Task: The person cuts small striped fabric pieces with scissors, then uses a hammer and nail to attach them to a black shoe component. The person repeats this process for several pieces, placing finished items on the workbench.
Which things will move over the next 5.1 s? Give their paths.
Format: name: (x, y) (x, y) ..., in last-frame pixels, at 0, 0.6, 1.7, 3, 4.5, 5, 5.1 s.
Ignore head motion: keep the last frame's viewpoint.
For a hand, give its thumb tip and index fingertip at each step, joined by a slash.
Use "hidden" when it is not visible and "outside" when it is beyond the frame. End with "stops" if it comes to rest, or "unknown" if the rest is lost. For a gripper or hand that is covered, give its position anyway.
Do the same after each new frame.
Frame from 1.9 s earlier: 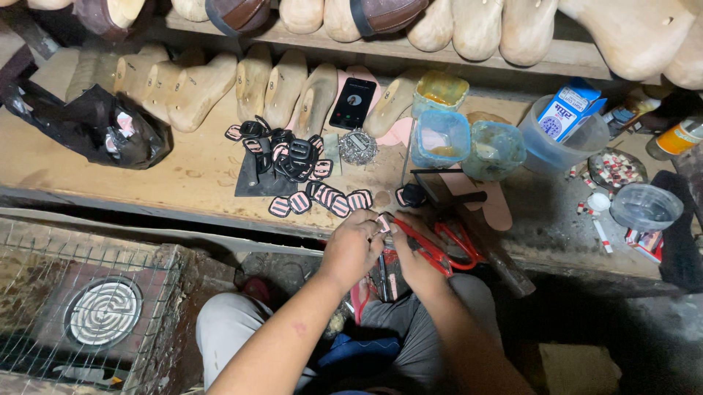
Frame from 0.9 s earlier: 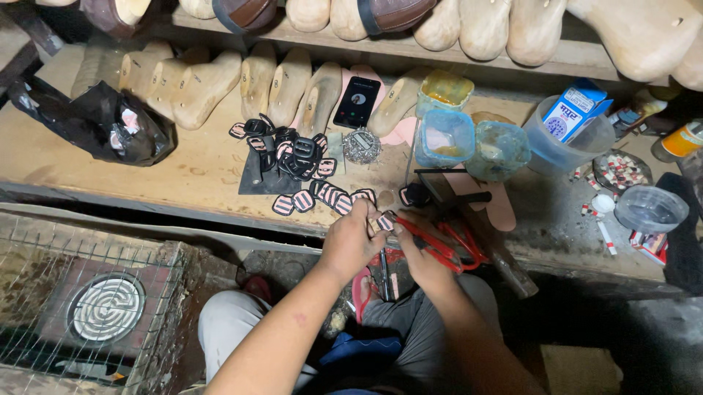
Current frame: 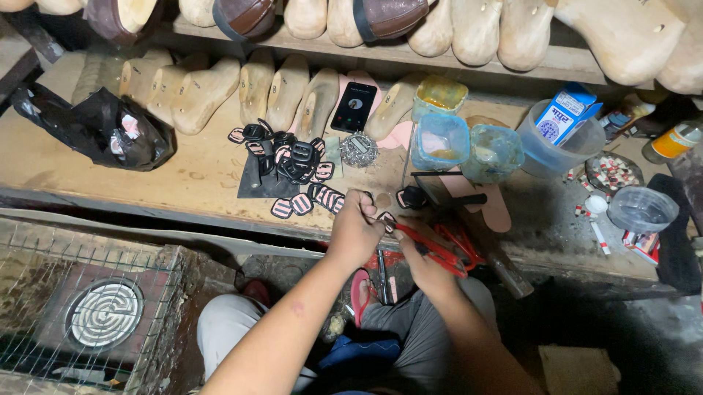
red utility knife: (428, 246) (418, 261) (468, 267) (428, 248) (424, 256) (432, 263) (432, 263)
pink and black striped piece: (387, 222) (384, 221) hidden (359, 198) stops
left hand: (381, 221)/(370, 204) (370, 217)/(362, 212) (402, 207)/(405, 201) (380, 239)/(383, 229) (377, 222)/(375, 215) stops
right hand: (401, 237)/(400, 223) (396, 247)/(395, 229) (443, 240)/(446, 226) (404, 235)/(404, 223) (400, 242)/(401, 228) (406, 243)/(412, 226) (406, 243)/(410, 227)

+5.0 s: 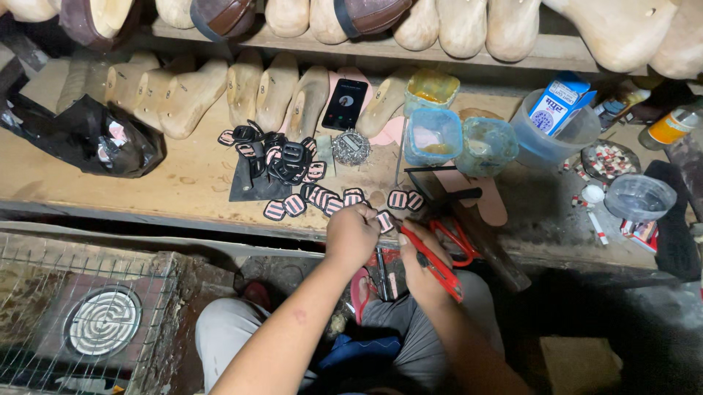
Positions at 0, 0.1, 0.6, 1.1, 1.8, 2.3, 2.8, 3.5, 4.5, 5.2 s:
red utility knife: (429, 259) (430, 259) (420, 246) (410, 248) (418, 252) (417, 259) (419, 252) (471, 262) (431, 245) (424, 243)
pink and black striped piece: (384, 221) (385, 220) (383, 221) (384, 218) (381, 218) (381, 219) (382, 219) hidden (367, 199) (367, 199)
pink and black striped piece: (398, 199) (398, 199) (398, 199) (398, 199) (398, 199) (398, 199) (398, 199) (398, 199) (387, 222) (388, 222)
left hand: (373, 218)/(374, 215) (372, 216)/(372, 212) (376, 233)/(376, 220) (383, 233)/(380, 226) (369, 217)/(370, 214) (367, 219)/(369, 215) (372, 219)/(372, 215) (366, 195)/(370, 179) (383, 236)/(383, 224) (381, 235)/(383, 227)
right hand: (403, 239)/(408, 223) (403, 240)/(406, 224) (395, 232)/(397, 219) (392, 238)/(389, 221) (392, 238)/(394, 223) (395, 245)/(394, 226) (395, 239)/(394, 223) (438, 239)/(442, 225) (405, 232)/(409, 220) (402, 233)/(404, 218)

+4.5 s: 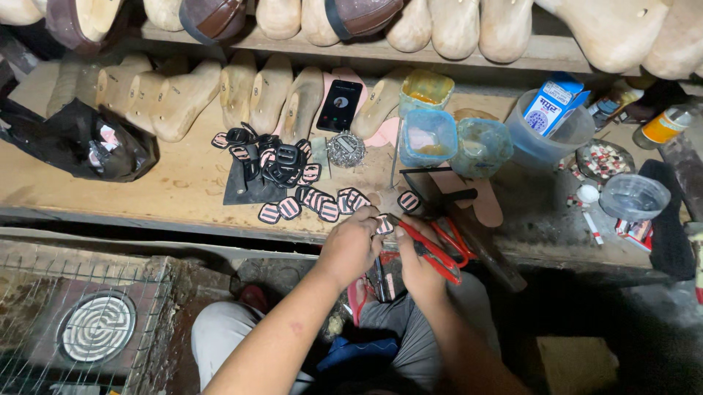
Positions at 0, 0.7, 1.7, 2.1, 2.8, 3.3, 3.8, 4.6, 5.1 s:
red utility knife: (427, 246) (420, 245) (425, 258) (428, 256) (427, 251) (424, 249) (410, 260) (424, 252) (421, 252)
left hand: (379, 238)/(379, 226) (378, 236)/(379, 229) (375, 224)/(373, 208) (370, 221)/(372, 216) (378, 234)/(377, 226) (379, 241)/(380, 231) (382, 243)/(380, 232) (374, 219)/(368, 213) (373, 224)/(368, 225)
right hand: (402, 233)/(405, 221) (398, 234)/(400, 220) (399, 246)/(401, 232) (403, 242)/(405, 228) (400, 237)/(404, 221) (397, 238)/(397, 223) (391, 245)/(390, 227) (396, 238)/(398, 224) (397, 244)/(395, 229)

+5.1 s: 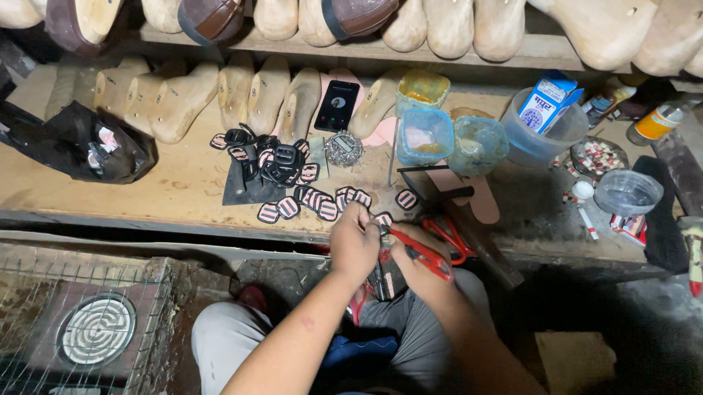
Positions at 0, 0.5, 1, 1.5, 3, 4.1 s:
red utility knife: (420, 250) (467, 262) (469, 258) (465, 256) (424, 236) (421, 241)
pink and black striped piece: (383, 222) hidden hidden hidden (366, 192) (366, 192)
pink and black striped piece: (406, 199) (406, 199) (407, 209) (401, 219) (382, 223) (381, 224)
left hand: (372, 223)/(366, 224) (379, 207)/(393, 192) (391, 222)/(410, 196) (395, 239)/(390, 228) (373, 235)/(376, 227) (374, 236)/(375, 227)
right hand: (396, 242)/(394, 228) (439, 240)/(441, 227) (440, 236)/(442, 222) (436, 235)/(438, 222) (398, 229)/(400, 216) (396, 231)/(398, 219)

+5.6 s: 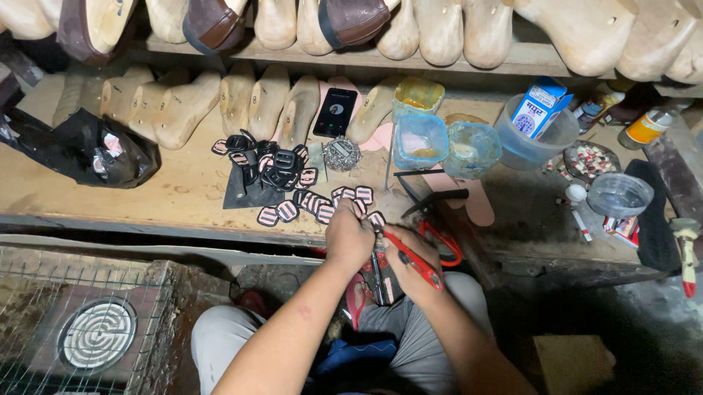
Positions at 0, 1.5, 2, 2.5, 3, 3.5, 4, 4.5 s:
red utility knife: (412, 257) (490, 208) (515, 204) stops
red-handled scissors: (429, 226) (429, 226) (429, 226) (431, 222) (410, 236) (326, 328) (304, 350) (310, 356)
wooden-handled hammer: (461, 235) (461, 235) (470, 223) (516, 224) stops
pink and black striped piece: (376, 221) (294, 278) (299, 281) (289, 273) (281, 270) (273, 267) (273, 271) (274, 275)
left hand: (362, 218)/(358, 214) (292, 284)/(295, 260) (300, 286)/(295, 266) (286, 276)/(275, 255) (270, 272)/(278, 265) (264, 263)/(263, 251) (253, 272)/(259, 265) (254, 275)/(255, 259)
right hand: (391, 245)/(388, 228) (515, 186)/(507, 177) (461, 206)/(476, 198) (457, 220)/(470, 202) (432, 261)/(428, 247) (344, 317)/(331, 321) (349, 347)/(329, 343) (355, 339)/(352, 349)

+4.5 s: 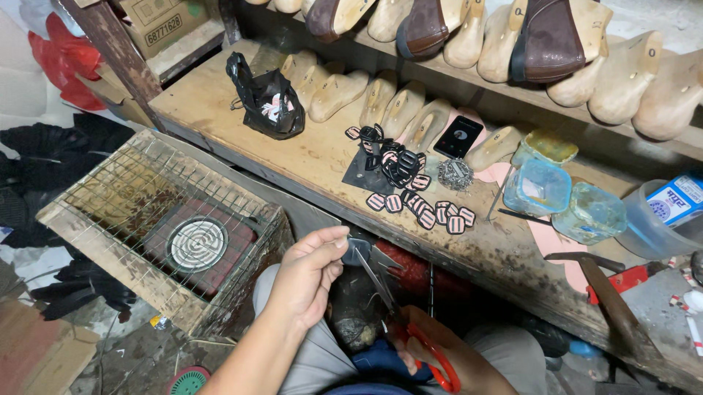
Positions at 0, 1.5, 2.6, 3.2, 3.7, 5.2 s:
pink and black striped piece: (356, 251) (352, 237) (363, 257) (357, 252) (367, 249) (362, 246)
left hand: (341, 243)/(345, 231) (345, 246)/(350, 228) (352, 237)/(362, 253) (352, 232)/(353, 250) (352, 243)/(362, 247) (360, 250)/(362, 238)
right hand: (407, 338)/(398, 346) (396, 346)/(395, 344) (402, 335)/(401, 340) (395, 349)/(402, 337) (408, 337)/(399, 342) (402, 343)/(394, 341)

